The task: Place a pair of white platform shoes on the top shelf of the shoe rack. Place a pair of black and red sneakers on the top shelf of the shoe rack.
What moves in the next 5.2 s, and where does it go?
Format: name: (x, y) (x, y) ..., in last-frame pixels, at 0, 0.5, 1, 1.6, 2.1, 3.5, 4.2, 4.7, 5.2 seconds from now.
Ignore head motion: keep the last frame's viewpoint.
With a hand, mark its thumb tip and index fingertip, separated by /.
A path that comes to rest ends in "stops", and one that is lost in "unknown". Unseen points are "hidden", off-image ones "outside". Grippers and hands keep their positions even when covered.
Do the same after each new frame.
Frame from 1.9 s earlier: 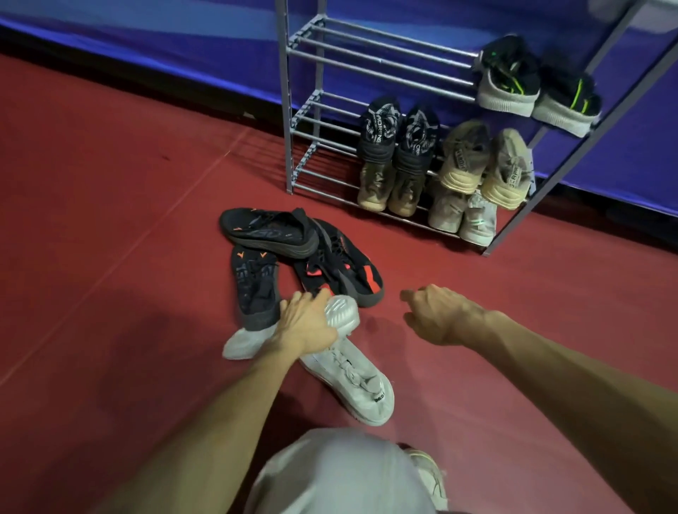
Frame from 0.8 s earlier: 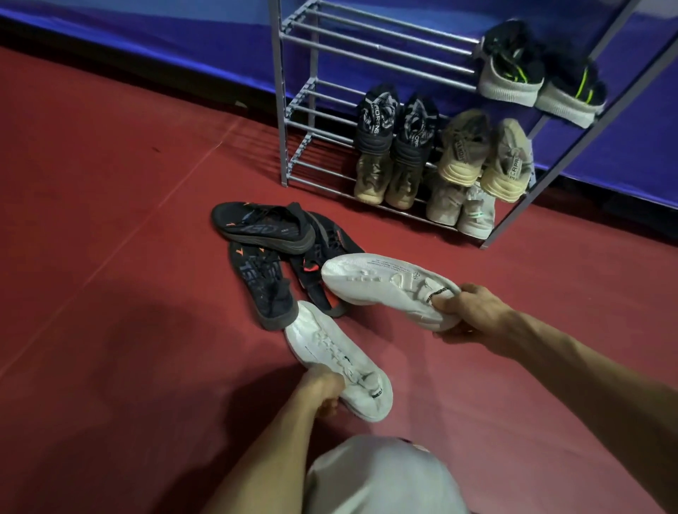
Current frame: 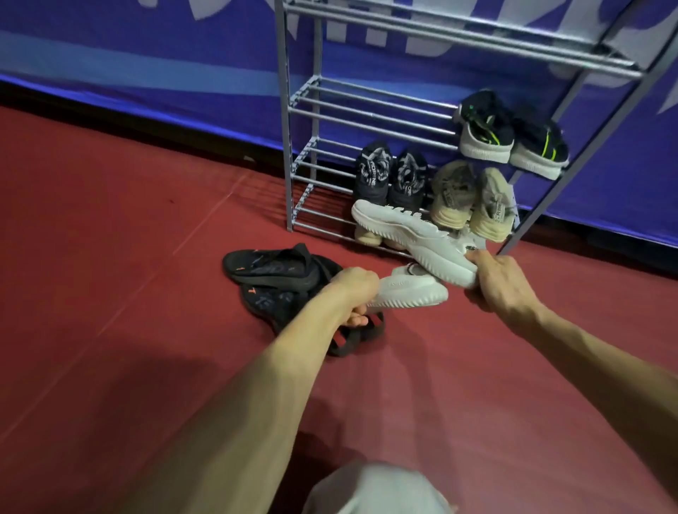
white platform shoe: (415, 242) (452, 145) (454, 102) (430, 108) (431, 109) stops
white platform shoe: (397, 290) (394, 148) (408, 93) (393, 94) (389, 95) (382, 105) stops
black and red sneaker: (331, 329) (331, 329) (331, 329) (331, 329) (331, 329) (331, 329) (331, 329) (323, 305) (321, 288)
black and red sneaker: (363, 321) (363, 321) (363, 321) (363, 321) (363, 321) (358, 303) (359, 299) (359, 304) (363, 291)
left hand: (367, 285)/(372, 300) (378, 129)/(364, 150) (388, 85)/(379, 105) (366, 91)/(365, 97) (362, 98)/(365, 105) (286, 265)/(295, 292) (261, 273)/(249, 279) (354, 308)/(338, 323) (344, 282)/(341, 286)
right hand: (468, 255)/(467, 287) (500, 149)/(482, 177) (465, 107)/(469, 122) (430, 112)/(435, 123) (449, 114)/(447, 128) (362, 315)/(378, 317) (375, 304)/(375, 304) (365, 320)/(381, 313) (372, 283)/(367, 280)

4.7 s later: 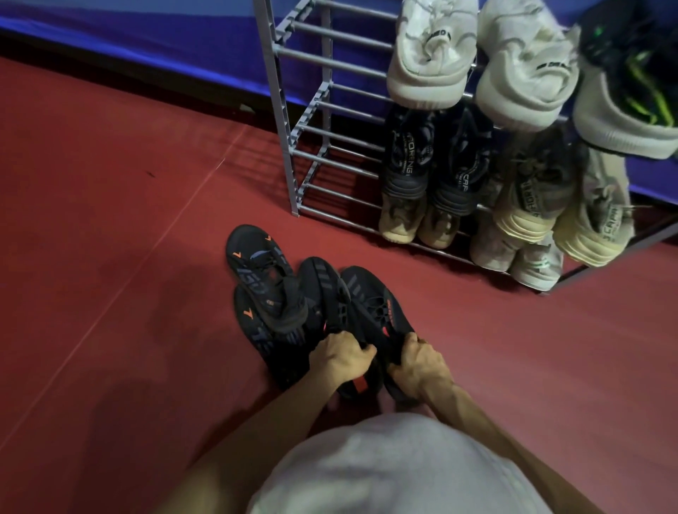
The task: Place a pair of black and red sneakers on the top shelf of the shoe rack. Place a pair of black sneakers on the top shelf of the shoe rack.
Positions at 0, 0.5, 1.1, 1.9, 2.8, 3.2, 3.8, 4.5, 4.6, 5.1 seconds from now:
black and red sneaker: (336, 323) (333, 310) (316, 192) outside outside outside outside stops
black and red sneaker: (381, 323) (390, 321) (467, 222) hidden outside outside outside stops
black sneaker with orange marks: (266, 279) (266, 279) (266, 279) (266, 279) (266, 279) (266, 279) (266, 279) (269, 275) (268, 275) (205, 277)
left hand: (374, 345)/(353, 357) (361, 317)/(357, 319) (390, 145)/(384, 129) unknown
right hand: (388, 360)/(410, 344) (401, 326)/(393, 316) (423, 156)/(425, 155) unknown

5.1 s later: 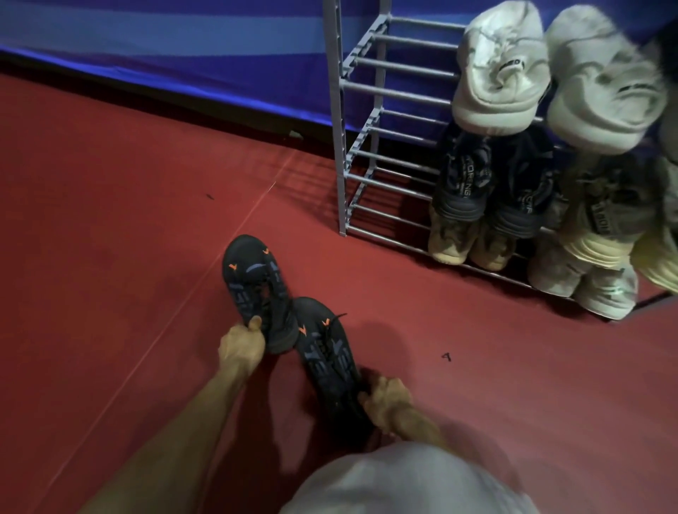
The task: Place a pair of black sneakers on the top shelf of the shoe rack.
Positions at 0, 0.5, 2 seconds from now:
black sneaker with orange marks: (260, 294) (268, 253) hidden
black sneaker with orange marks: (329, 366) (349, 290) outside
left hand: (254, 319)/(247, 337) (255, 276)/(261, 299) outside
right hand: (360, 388)/(373, 380) (384, 300)/(390, 300) outside

